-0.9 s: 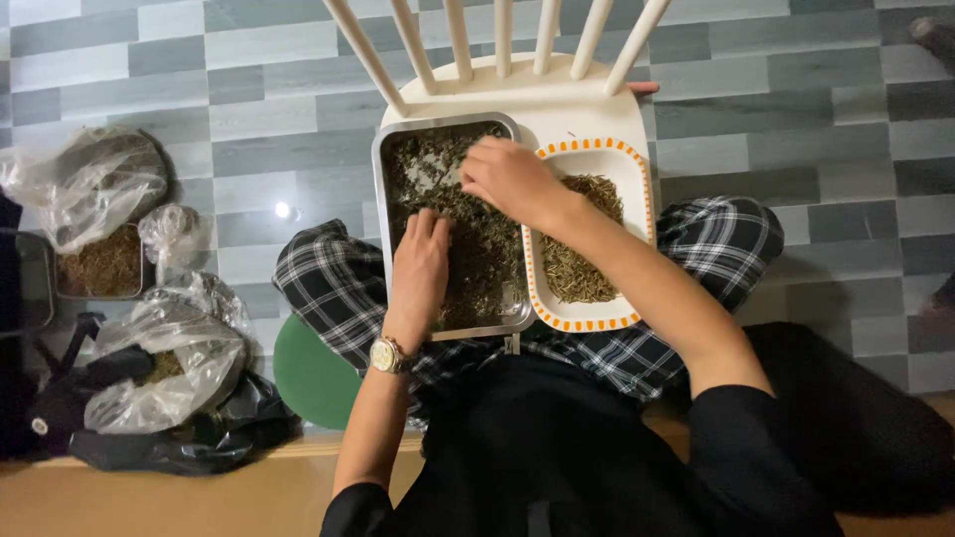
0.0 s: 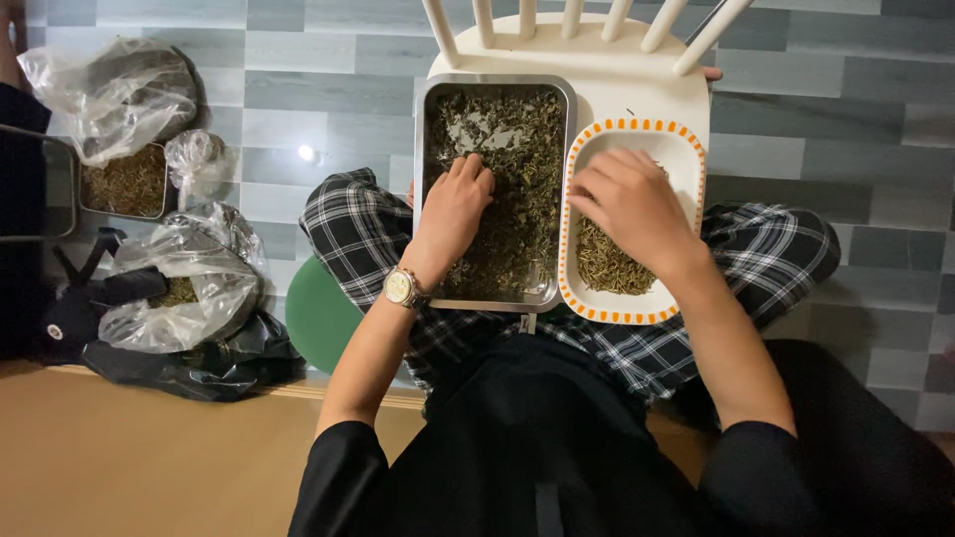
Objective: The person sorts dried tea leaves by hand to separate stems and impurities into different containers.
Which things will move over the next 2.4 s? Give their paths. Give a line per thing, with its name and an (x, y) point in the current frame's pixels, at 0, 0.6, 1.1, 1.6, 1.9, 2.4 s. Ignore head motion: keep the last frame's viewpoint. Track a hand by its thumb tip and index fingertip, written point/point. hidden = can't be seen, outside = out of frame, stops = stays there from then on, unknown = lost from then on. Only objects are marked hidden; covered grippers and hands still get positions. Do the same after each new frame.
right hand: (571, 203)/(581, 190) (520, 193)/(515, 189) (519, 195)/(517, 190) (520, 215)/(527, 206) (547, 183)/(556, 175) (515, 190)/(516, 188)

